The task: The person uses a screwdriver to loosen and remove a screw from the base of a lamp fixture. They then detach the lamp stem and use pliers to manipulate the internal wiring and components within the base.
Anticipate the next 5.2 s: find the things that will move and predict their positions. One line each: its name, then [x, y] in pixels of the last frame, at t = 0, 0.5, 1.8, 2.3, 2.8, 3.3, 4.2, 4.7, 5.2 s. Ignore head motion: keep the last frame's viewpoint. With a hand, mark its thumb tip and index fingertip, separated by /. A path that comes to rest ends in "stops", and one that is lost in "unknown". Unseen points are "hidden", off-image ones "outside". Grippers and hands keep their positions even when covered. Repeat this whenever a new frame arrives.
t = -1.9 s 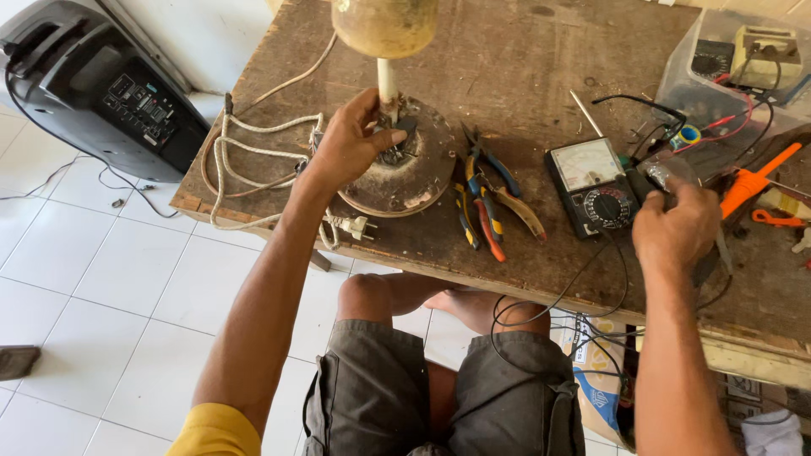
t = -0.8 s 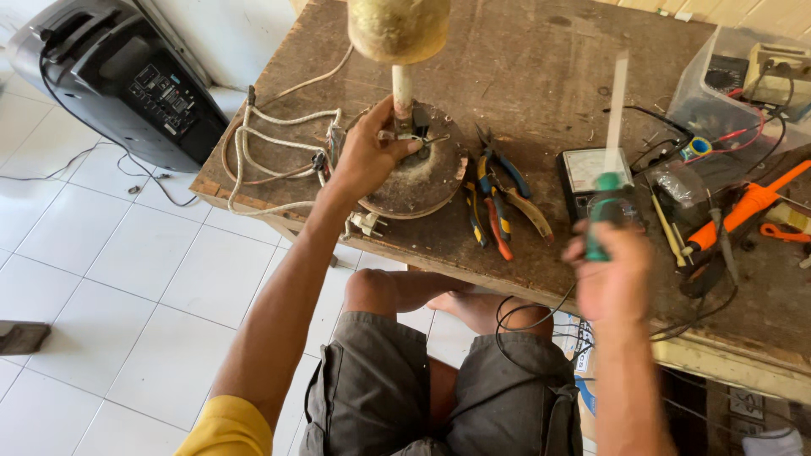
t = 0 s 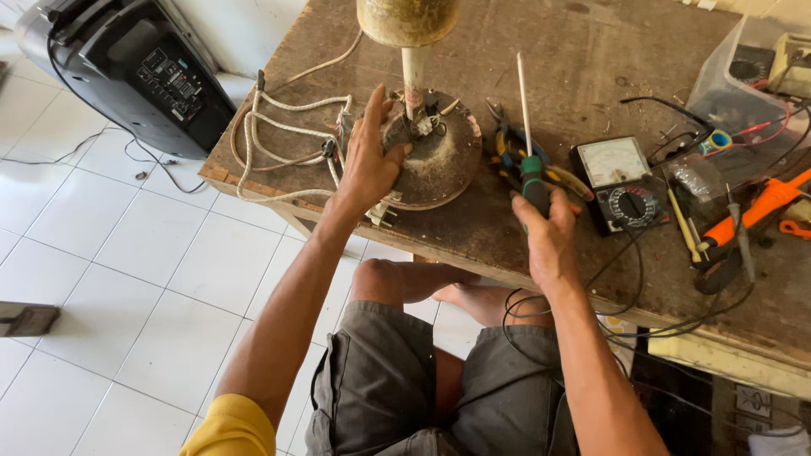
green-handled screwdriver: [531, 167] [524, 178] [561, 186] [505, 228] [502, 226] [476, 198] [503, 227] [510, 224] [523, 213]
old lamp with round base and stem: [414, 94] [414, 94] [414, 94] [418, 96] [418, 101] [436, 112] [418, 104] stops
left hand: [409, 152]/[382, 87] [412, 151]/[401, 119] [387, 100]/[388, 72] [406, 96]/[416, 90] [407, 94]/[417, 98] [422, 104]/[429, 108] [408, 95]/[421, 100] stops
right hand: [518, 201]/[530, 191] [516, 209]/[536, 178] [582, 219]/[577, 190] [510, 246]/[510, 220] [508, 243]/[507, 221] [501, 200]/[471, 208] [510, 239]/[501, 226] [517, 235]/[507, 222] [546, 211]/[515, 225]

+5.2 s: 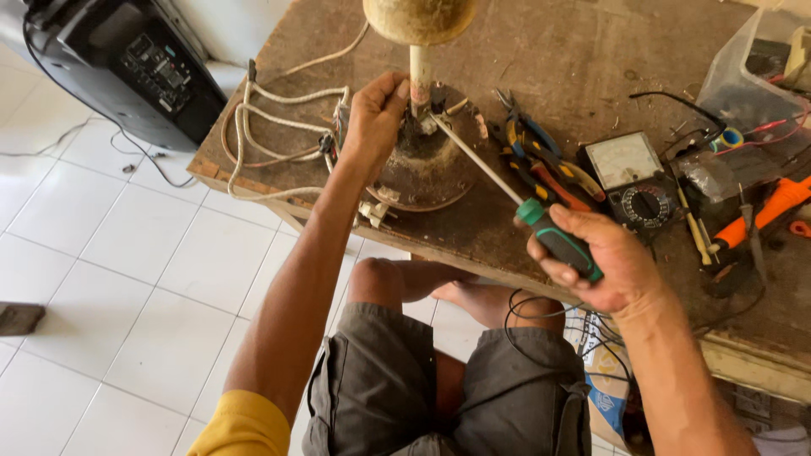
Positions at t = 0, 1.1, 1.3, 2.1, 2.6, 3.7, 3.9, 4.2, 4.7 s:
green-handled screwdriver: [530, 213] [529, 226] [531, 213] [517, 198] stops
black-handled screwdriver: [731, 279] [731, 279] [731, 279] hidden hidden hidden hidden [759, 300] [768, 292]
old lamp with round base and stem: [421, 91] [418, 63] [421, 67] [421, 77] stops
grey probe with black cable: [754, 243] [754, 243] [754, 243] [754, 243] [760, 243] [716, 241] [753, 252] [747, 250] [719, 252]
right hand: [555, 211]/[520, 225] [527, 246]/[540, 224] [529, 244]/[545, 208] [735, 256]/[742, 224] [705, 259]/[753, 249] [718, 258]/[720, 259] [744, 267]/[764, 259] [776, 278]/[803, 268] [808, 257]/[791, 261]

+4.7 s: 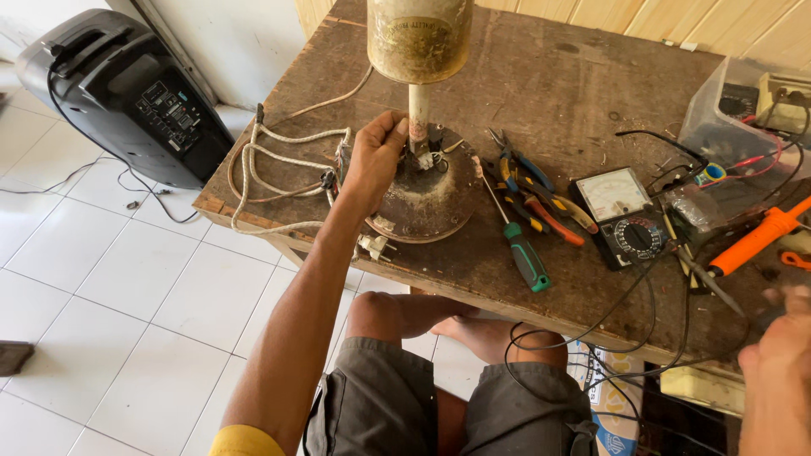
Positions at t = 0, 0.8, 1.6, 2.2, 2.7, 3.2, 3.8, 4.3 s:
black-handled screwdriver: [764, 323] [507, 245] [495, 243] [496, 241] [500, 234] [515, 222] [503, 241] [500, 240]
left hand: [410, 122]/[422, 127] [407, 121]/[418, 130] [406, 121]/[420, 121] [400, 121]/[416, 124] [411, 118]/[423, 128] [408, 116]/[421, 132] [405, 129]/[410, 139] [406, 126]/[409, 138]
right hand: [800, 288]/[784, 292] [523, 266]/[521, 251] [518, 256]/[509, 245] [512, 249]/[497, 246] [499, 247]/[507, 218] [509, 232]/[535, 223] [510, 251]/[513, 245] [510, 249]/[510, 247]

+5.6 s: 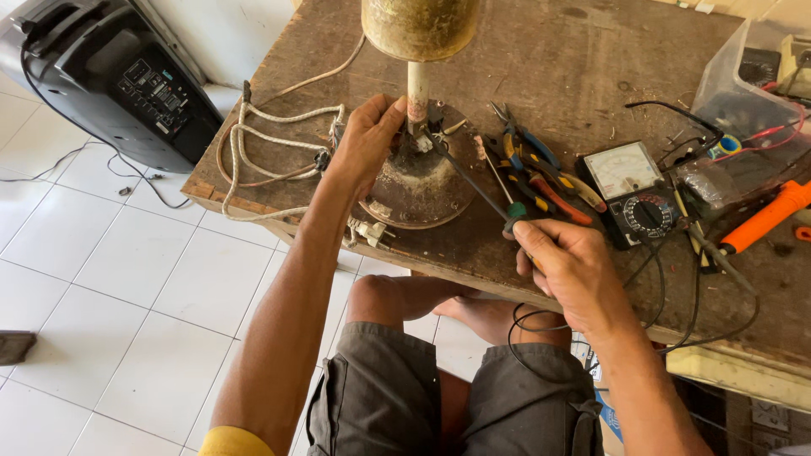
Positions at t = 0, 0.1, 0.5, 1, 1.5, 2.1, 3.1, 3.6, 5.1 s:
black-handled screwdriver: [508, 223] [512, 219] [517, 214] [535, 191] [538, 189] [535, 190] [547, 172] [549, 171] [525, 170]
right hand: [515, 223]/[506, 237] [520, 219]/[522, 254] [509, 225]/[531, 214] [530, 199]/[555, 183] [534, 199]/[560, 182] [527, 202]/[554, 182] [546, 185]/[563, 159] [543, 181]/[570, 148] [496, 174]/[504, 180]

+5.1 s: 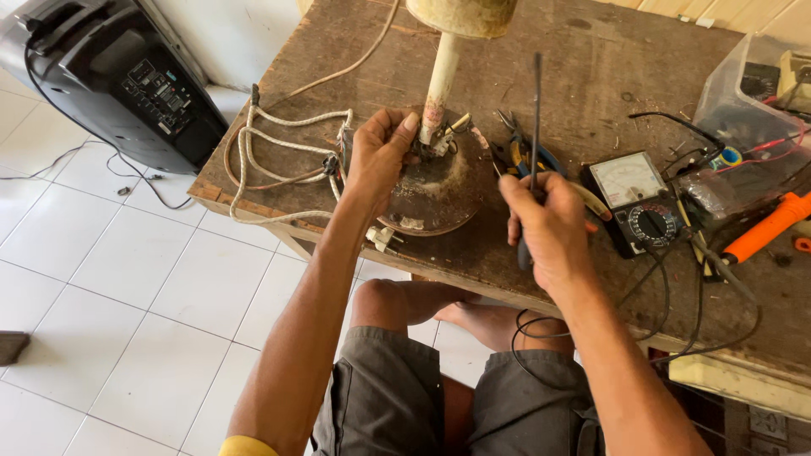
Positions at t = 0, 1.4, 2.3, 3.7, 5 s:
black-handled screwdriver: [533, 177] [474, 132] stops
right hand: [505, 181]/[512, 187] [439, 127]/[439, 136] [434, 137]/[440, 131] [438, 133]/[444, 129] [437, 132]/[440, 135]

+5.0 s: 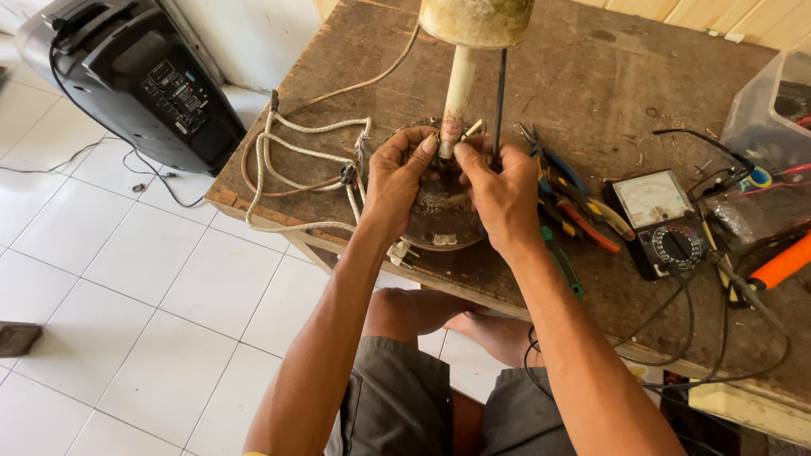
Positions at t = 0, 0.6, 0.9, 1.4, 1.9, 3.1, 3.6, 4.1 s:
left hand: [434, 138]/[437, 132] [435, 138]/[437, 132] [434, 137]/[438, 132] [433, 137]/[435, 131] [432, 139]/[436, 131] [419, 131]/[431, 131] [404, 157]/[417, 151] [427, 174]/[440, 168]
right hand: [459, 147]/[461, 150] [461, 147]/[460, 145] [465, 142]/[463, 147] [461, 143]/[462, 149] [461, 150]/[463, 148] [467, 150]/[469, 147] [477, 149]/[480, 142] [481, 145]/[485, 138]

